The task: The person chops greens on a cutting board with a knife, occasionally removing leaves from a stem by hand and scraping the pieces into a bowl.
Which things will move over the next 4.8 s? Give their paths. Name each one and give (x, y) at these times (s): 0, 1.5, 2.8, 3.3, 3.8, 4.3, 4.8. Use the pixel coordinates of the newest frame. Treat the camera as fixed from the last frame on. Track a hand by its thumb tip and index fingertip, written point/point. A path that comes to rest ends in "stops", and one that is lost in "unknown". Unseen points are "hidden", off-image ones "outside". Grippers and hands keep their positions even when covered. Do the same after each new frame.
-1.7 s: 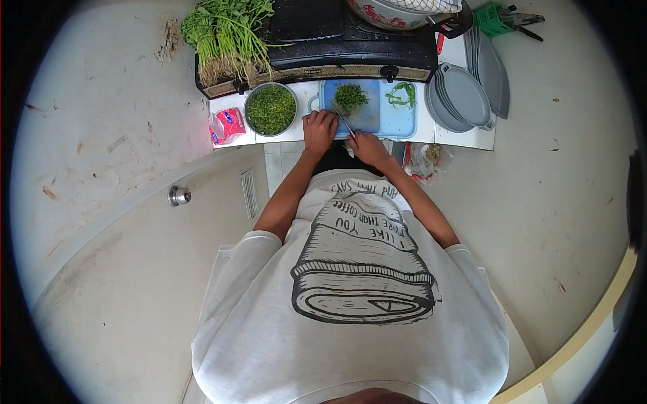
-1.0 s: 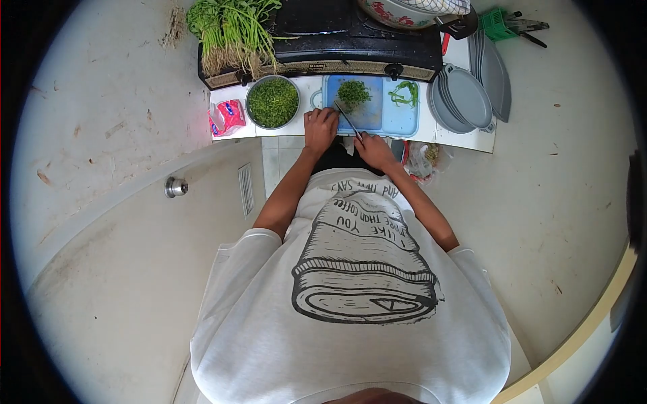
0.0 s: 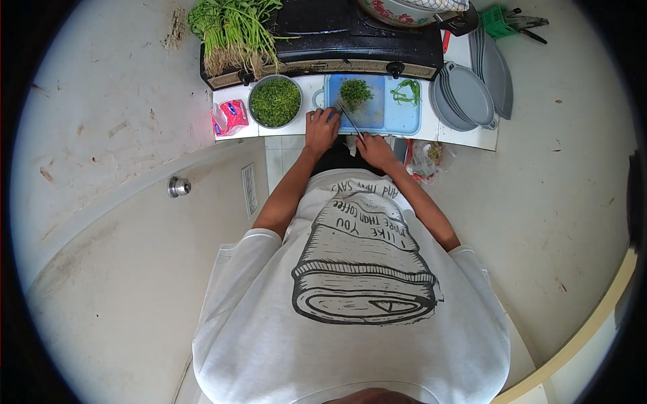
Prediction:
kitchen knife with red handle: (353, 124) (355, 124) (375, 117) (372, 120) (364, 110) (368, 98) (371, 109)
left hand: (338, 122)/(339, 115) (335, 125)/(340, 114) (353, 120)/(361, 103) (337, 104)/(340, 90) (326, 113)/(330, 103) (338, 109)/(342, 93) (340, 110)/(344, 90)
right hand: (356, 139)/(364, 141) (361, 140)/(369, 140) (379, 129)/(387, 128) (387, 131)/(395, 128) (375, 119)/(382, 110) (375, 104)/(384, 98) (382, 121)/(392, 117)

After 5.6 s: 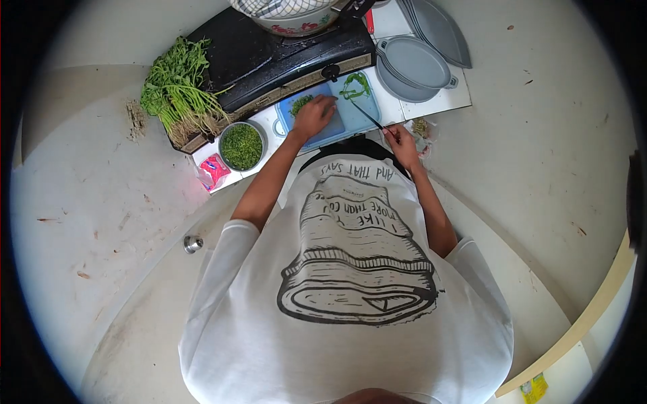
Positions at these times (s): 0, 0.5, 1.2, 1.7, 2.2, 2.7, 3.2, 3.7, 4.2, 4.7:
kitchen knife with red handle: (371, 118) (386, 117) (380, 117) (391, 118) (401, 123) (386, 97) (354, 81) (318, 90) (293, 90) (285, 104)
thin leafy green sprig: (349, 91) (352, 90) (341, 104) (357, 93) (355, 88) (357, 114) (343, 118) (308, 124) (283, 125) (281, 127)
left hand: (334, 108)/(334, 101) (349, 90)/(343, 89) (340, 102)/(339, 101) (361, 98)/(362, 94) (356, 99)/(360, 93) (361, 104)/(360, 103) (346, 114)/(346, 113) (302, 130)/(306, 126) (267, 143)/(275, 138) (276, 136)/(281, 126)
right hand: (384, 131)/(389, 133) (399, 129)/(403, 130) (395, 128)/(398, 129) (406, 131)/(408, 132) (412, 137)/(415, 137) (388, 116)/(392, 117) (350, 107)/(346, 103) (309, 117)/(311, 113) (282, 117)/(287, 112) (273, 128)/(279, 124)

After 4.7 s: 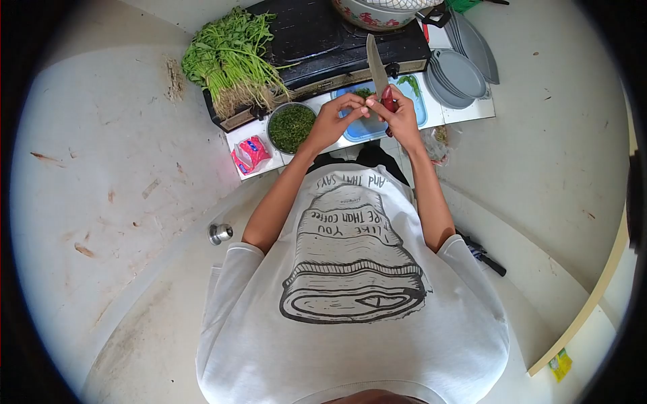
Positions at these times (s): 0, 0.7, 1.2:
kitchen knife with red handle: (382, 83) (383, 108) (385, 118)
thin leafy green sprig: (365, 106) (360, 117) (360, 120)
left hand: (364, 112)/(367, 105) (359, 124)/(357, 119) (363, 127)/(361, 119)
right hand: (367, 102)/(370, 101) (395, 116)/(399, 119) (400, 124)/(405, 121)

